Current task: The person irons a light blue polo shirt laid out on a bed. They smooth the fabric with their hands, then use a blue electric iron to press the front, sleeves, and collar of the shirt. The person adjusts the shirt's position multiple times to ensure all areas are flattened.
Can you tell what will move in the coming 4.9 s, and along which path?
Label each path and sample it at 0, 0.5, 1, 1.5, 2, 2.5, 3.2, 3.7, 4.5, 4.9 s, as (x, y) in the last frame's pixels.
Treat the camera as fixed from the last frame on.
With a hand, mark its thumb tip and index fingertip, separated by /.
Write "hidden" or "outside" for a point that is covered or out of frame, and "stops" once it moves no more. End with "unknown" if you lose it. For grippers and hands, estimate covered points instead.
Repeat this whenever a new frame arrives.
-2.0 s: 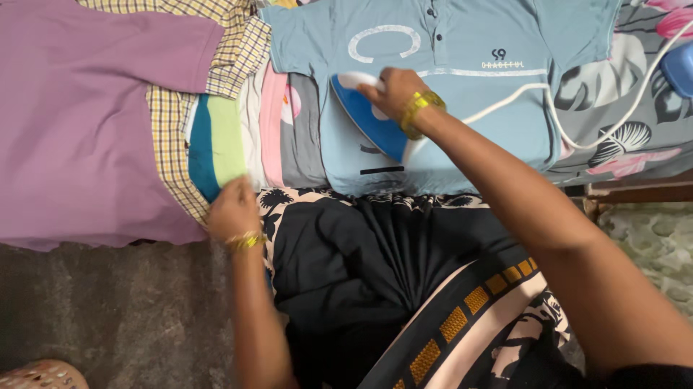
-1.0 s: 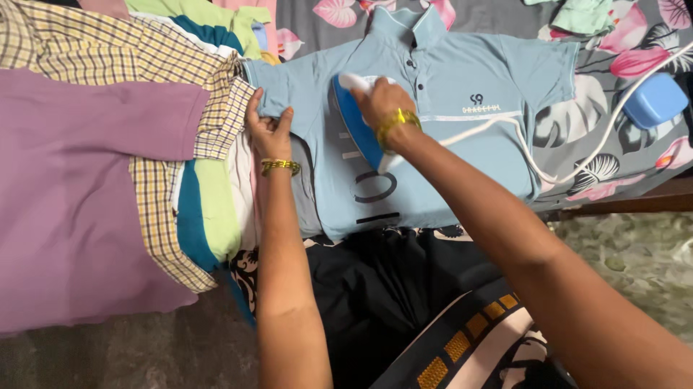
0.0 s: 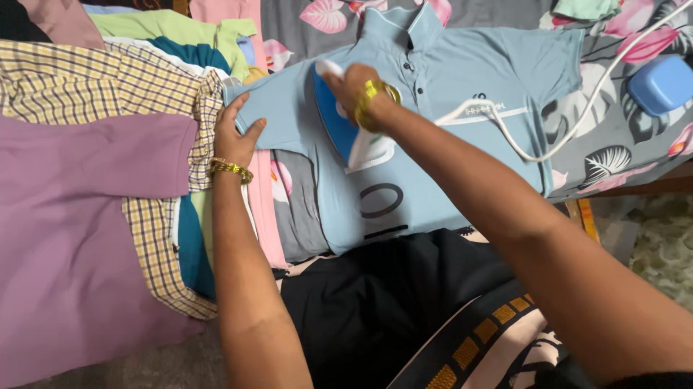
blue and white electric iron: (345, 115) (339, 130) (307, 103) (311, 128) (350, 132) (366, 85) (399, 151) (385, 189) (364, 189) (353, 205)
left hand: (265, 122)/(248, 95) (263, 126)/(238, 90) (260, 126)/(232, 88) (257, 126)/(230, 86) (255, 129)/(227, 88) (254, 128)/(227, 88) (253, 128)/(227, 87) (259, 134)/(221, 115) (289, 149)/(287, 154) (286, 150)/(283, 156)
right hand: (323, 74)/(344, 100) (317, 101)/(341, 117) (279, 64)/(306, 69) (279, 107)/(306, 105) (323, 112)/(346, 107) (352, 47)/(374, 62) (380, 126)/(402, 125) (363, 177)/(382, 167) (336, 168)/(363, 166) (328, 195)/(353, 182)

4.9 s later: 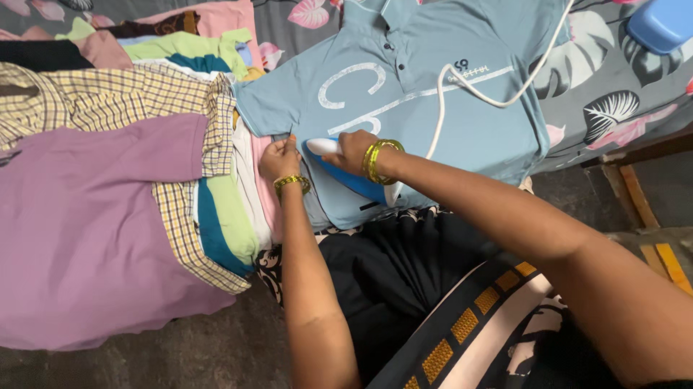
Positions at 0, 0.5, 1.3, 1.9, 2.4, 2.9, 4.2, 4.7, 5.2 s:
blue and white electric iron: (350, 169) (358, 185) (435, 163) (480, 111) (448, 68) (453, 74) (489, 12) (519, 24) (545, 19)
left hand: (293, 135)/(291, 141) (291, 137)/(289, 142) (359, 146)/(327, 125) (362, 150)/(328, 126) stops
right hand: (325, 160)/(349, 150) (333, 194)/(352, 176) (419, 156)/(442, 149) (470, 86)/(493, 94) (431, 39)/(457, 42) (439, 42)/(463, 50) outside (510, 1)/outside outside

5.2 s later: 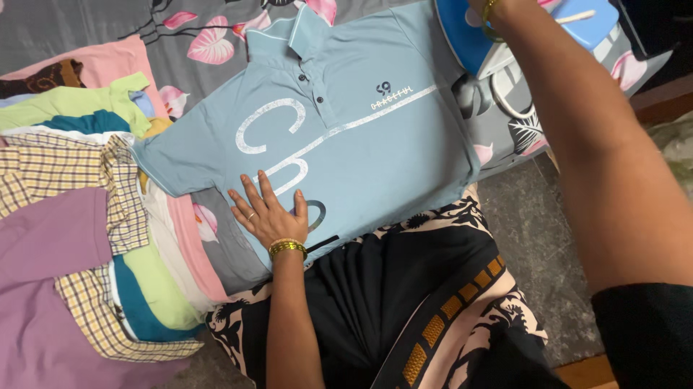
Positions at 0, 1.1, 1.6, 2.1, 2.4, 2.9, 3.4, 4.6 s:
blue and white electric iron: (474, 30) (527, 78) (532, 169) (423, 167) (431, 113) (457, 145) (461, 169) (337, 223)
left hand: (297, 193)/(259, 171) (295, 190)/(258, 168) (293, 199)/(251, 175) (303, 214)/(274, 189) (303, 215)/(275, 191) (303, 216)/(274, 191) (290, 220)/(259, 204) (267, 258)/(263, 262)
right hand: (454, 1)/outside (522, 38)/(549, 53) (532, 146)/(547, 157) (412, 150)/(439, 153) (419, 79)/(448, 83) (453, 118)/(478, 123) (451, 180)/(465, 150) (332, 239)/(336, 207)

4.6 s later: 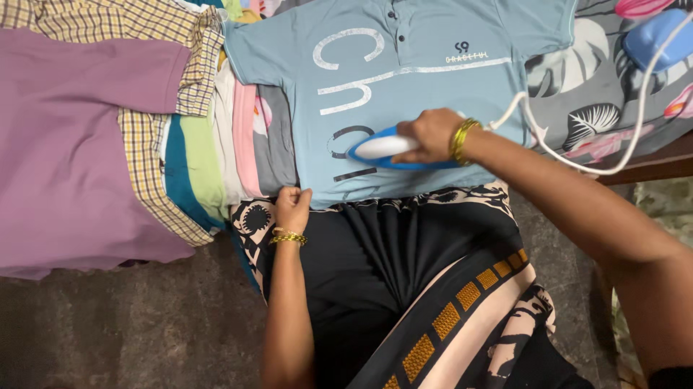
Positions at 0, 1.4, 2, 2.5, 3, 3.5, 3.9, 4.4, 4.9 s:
blue and white electric iron: (403, 150) (379, 171) (485, 167) (575, 167) (558, 170) (530, 89) (541, 101) (604, 141) (628, 56)
left hand: (309, 189)/(303, 192) (317, 201)/(313, 191) (315, 201)/(310, 192) (310, 202)/(306, 197) stops
right hand: (396, 162)/(404, 138) (370, 205)/(368, 183) (480, 200)/(473, 178) (574, 174)/(592, 159) (563, 158)/(579, 154) (533, 59)/(553, 64) (548, 74)/(571, 82) (607, 120)/(630, 132) (613, 81)/(645, 73)

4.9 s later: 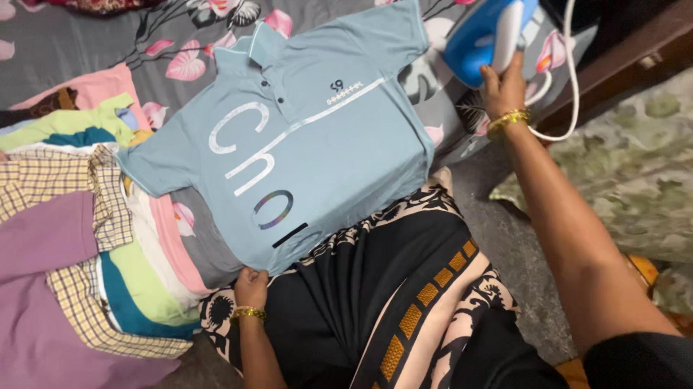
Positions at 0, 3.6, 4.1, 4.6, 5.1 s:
blue and white electric iron: (487, 41) hidden hidden hidden outside
light blue polo shirt: (307, 147) hidden hidden (296, 136) (284, 121)

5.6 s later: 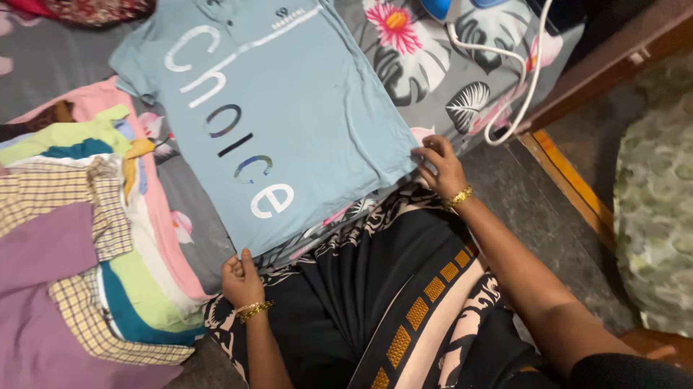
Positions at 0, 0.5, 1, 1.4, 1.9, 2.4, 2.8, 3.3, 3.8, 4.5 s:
light blue polo shirt: (281, 108) (293, 111) (298, 113) (299, 113) (293, 104) stops
left hand: (245, 252)/(241, 257) (245, 255)/(236, 254) (249, 259)/(242, 254) (255, 259)/(245, 257) (241, 260)/(220, 261) (292, 175)/(260, 159) (287, 184)/(248, 171) stops
right hand: (419, 165)/(415, 150) (443, 161)/(444, 154) (450, 170)/(442, 162) (447, 173)/(438, 164) (425, 163)/(433, 147) (315, 164)/(318, 130) (407, 109)/(419, 86) (382, 48)/(388, 51) (380, 38)/(390, 38) (389, 65)/(399, 63)

